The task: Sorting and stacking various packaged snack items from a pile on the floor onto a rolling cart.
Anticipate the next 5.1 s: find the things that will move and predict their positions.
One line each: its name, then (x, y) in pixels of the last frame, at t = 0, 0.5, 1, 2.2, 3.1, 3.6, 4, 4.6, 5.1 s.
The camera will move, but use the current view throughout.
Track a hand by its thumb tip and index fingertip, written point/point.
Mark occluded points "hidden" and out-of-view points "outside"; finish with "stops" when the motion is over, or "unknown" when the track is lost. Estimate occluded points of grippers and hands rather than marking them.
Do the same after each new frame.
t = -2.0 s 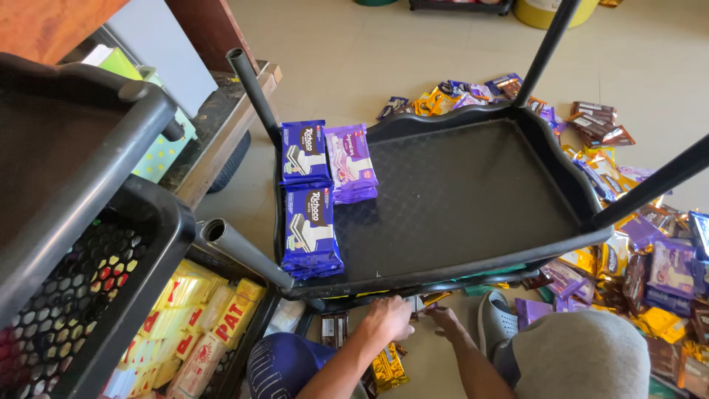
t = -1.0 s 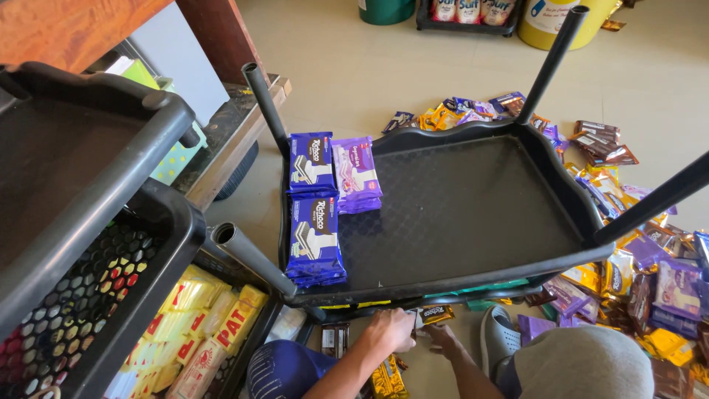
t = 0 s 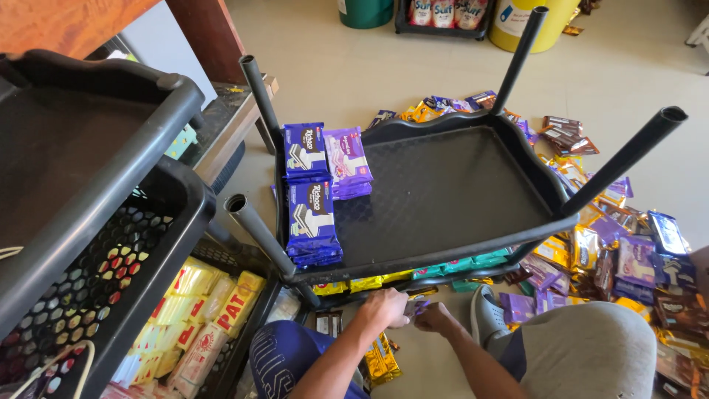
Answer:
light purple Gogumalava wafer pack: (419, 308) (435, 329) (419, 300) (398, 239) (402, 260) (400, 260) (399, 261) (400, 259) (406, 265)
left hand: (405, 322)/(399, 309) (393, 314)/(393, 300) (403, 299)/(395, 291) (414, 276)/(372, 223) (388, 292)/(372, 234) (386, 292)/(374, 232) (388, 295)/(372, 241) (389, 289)/(374, 238) (389, 295)/(382, 241)
right hand: (428, 327)/(429, 327) (439, 316)/(425, 316) (427, 275)/(415, 274) (428, 231)/(428, 231) (422, 283)/(408, 227) (420, 283)/(404, 226) (422, 286)/(401, 228) (421, 285)/(400, 227) (420, 256)/(410, 229)

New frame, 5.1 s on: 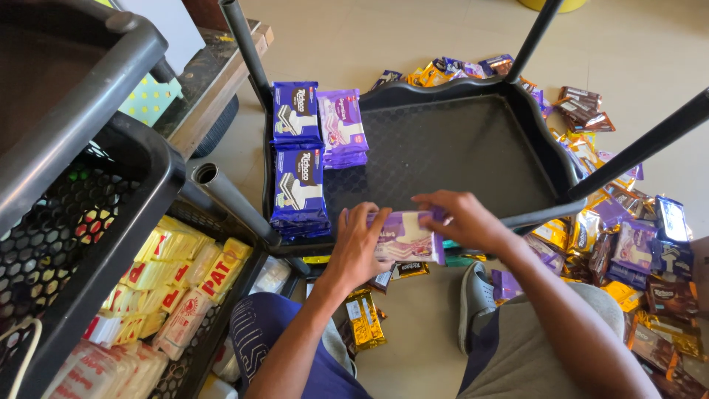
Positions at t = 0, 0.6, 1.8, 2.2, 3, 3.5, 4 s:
light purple Gogumalava wafer pack: (408, 236) (396, 151) (350, 130) (352, 130) (356, 127) (347, 122) (347, 122)
left hand: (388, 265)/(385, 210) (376, 202)/(347, 168) (371, 173)/(359, 157) (367, 175)/(352, 160) (365, 174)/(346, 161) (373, 179)/(357, 165) (397, 191)/(389, 177)
right hand: (423, 227)/(415, 199) (443, 165)/(437, 151) (376, 147)/(386, 140) (373, 147)/(381, 137) (370, 144)/(379, 138) (378, 153)/(397, 143) (387, 206)/(400, 159)

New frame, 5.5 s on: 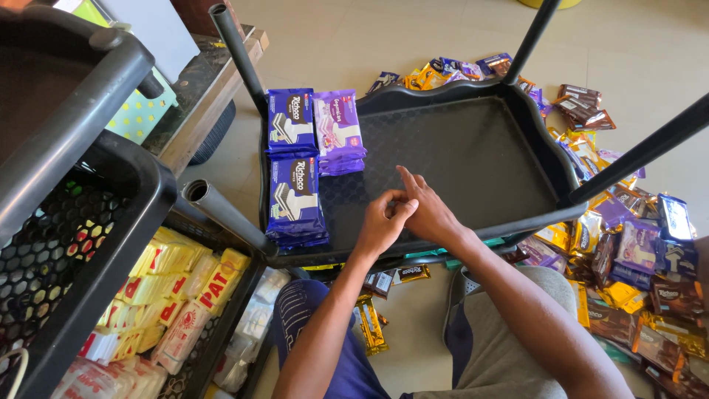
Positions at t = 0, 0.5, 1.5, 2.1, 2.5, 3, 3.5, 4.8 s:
left hand: (414, 202)/(413, 199) (410, 202)/(407, 197) (403, 205)/(404, 198) (404, 208)/(403, 199) (401, 209)/(400, 198) (397, 209)/(396, 197) (396, 211)/(394, 199) (343, 222)/(335, 211)
right hand: (397, 208)/(403, 165) (406, 205)/(406, 158) (402, 208)/(399, 163) (400, 211)/(396, 166) (401, 214)/(393, 168) (400, 213)/(388, 167) (393, 218)/(383, 169) (392, 218)/(394, 202)

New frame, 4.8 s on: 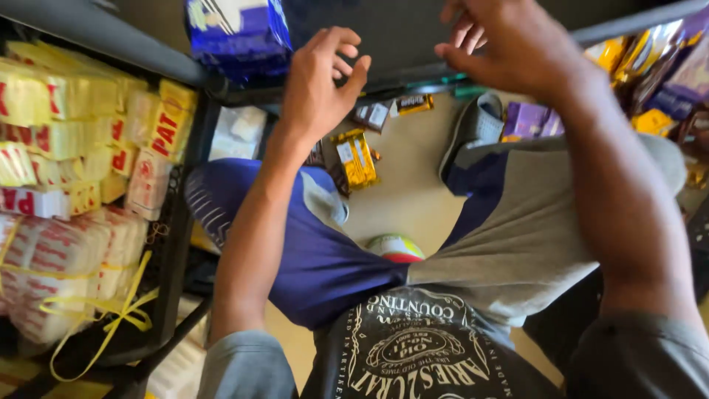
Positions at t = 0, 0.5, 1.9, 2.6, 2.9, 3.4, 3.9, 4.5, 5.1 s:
light purple Gogumalava wafer pack: hidden hidden hidden (644, 198) (644, 198) (577, 186) (580, 192) (618, 179) outside
left hand: (367, 61)/(356, 41) (337, 94)/(337, 62) (306, 77)/(311, 65) (315, 88)/(317, 85) (329, 85)/(334, 82) (408, 105)/(409, 78) (547, 163)/(536, 160) (607, 196)/(621, 151) outside
right hand: (444, 53)/(451, 23) (453, 104)/(457, 80) (430, 67)/(446, 60) (391, 48)/(389, 23) (517, 140)/(508, 129) (563, 210)/(585, 216) (550, 205)/(554, 208) (569, 217)/(555, 204) (462, 36)/outside

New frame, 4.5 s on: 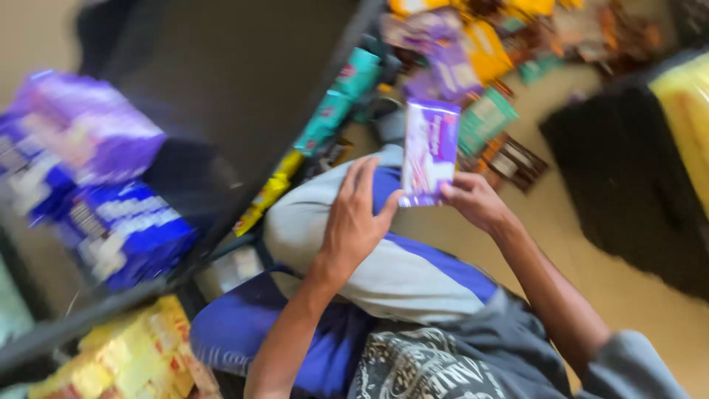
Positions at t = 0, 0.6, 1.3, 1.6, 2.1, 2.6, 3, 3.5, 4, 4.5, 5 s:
light purple Gogumalava wafer pack: (430, 153) outside outside outside (17, 231) (36, 251) (105, 241) (197, 195) (321, 206) (248, 211) (163, 197)
left hand: (398, 193)/(378, 160) (110, 226)/(28, 215) (100, 213)/(6, 223) (103, 208)/(17, 215) (109, 211)/(13, 215) (153, 231)/(78, 232) (145, 260)/(88, 239) (232, 259)/(227, 230) (301, 276)/(315, 247) (224, 276)/(228, 253) (139, 281)/(132, 264)
right hand: (444, 191)/(432, 186) (157, 235)/(116, 184) (153, 231)/(121, 203) (142, 232)/(107, 201) (131, 222)/(88, 189) (154, 256)/(109, 214) (156, 235)/(128, 180) (224, 79)/(119, 137) (340, 96)/(271, 152) (305, 110)/(169, 109) (232, 150)/(177, 131)

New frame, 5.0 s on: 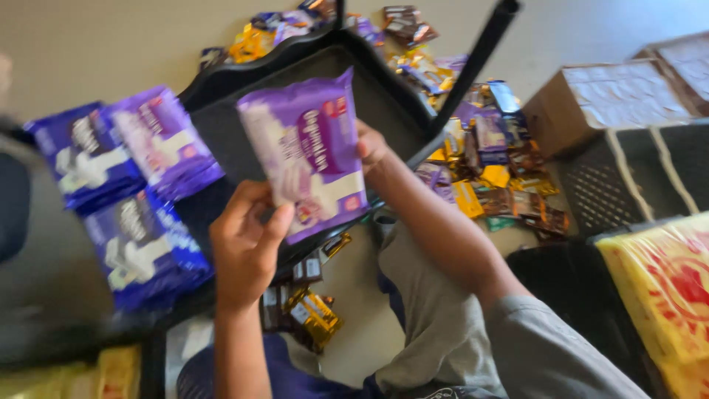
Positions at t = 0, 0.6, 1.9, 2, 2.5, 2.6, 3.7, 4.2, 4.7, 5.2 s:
light purple Gogumalava wafer pack: (306, 155) (232, 137) (240, 184) (240, 185) (239, 182) (240, 182) (209, 226) stops
left hand: (288, 207)/(284, 193) (213, 177)/(200, 167) (300, 242)/(275, 216) (301, 242)/(276, 215) (305, 232)/(275, 211) (306, 232)/(276, 210) (9, 148)/outside (29, 145)/(86, 162) (41, 139)/(91, 154) (58, 140)/(92, 160)
right hand: (367, 145)/(310, 115) (256, 160)/(243, 122) (267, 198)/(251, 164) (268, 198)/(252, 163) (267, 194)/(252, 168) (270, 192)/(254, 168) (167, 173)/(169, 173) (143, 179)/(154, 180) (143, 184)/(154, 186) (146, 193)/(156, 197)

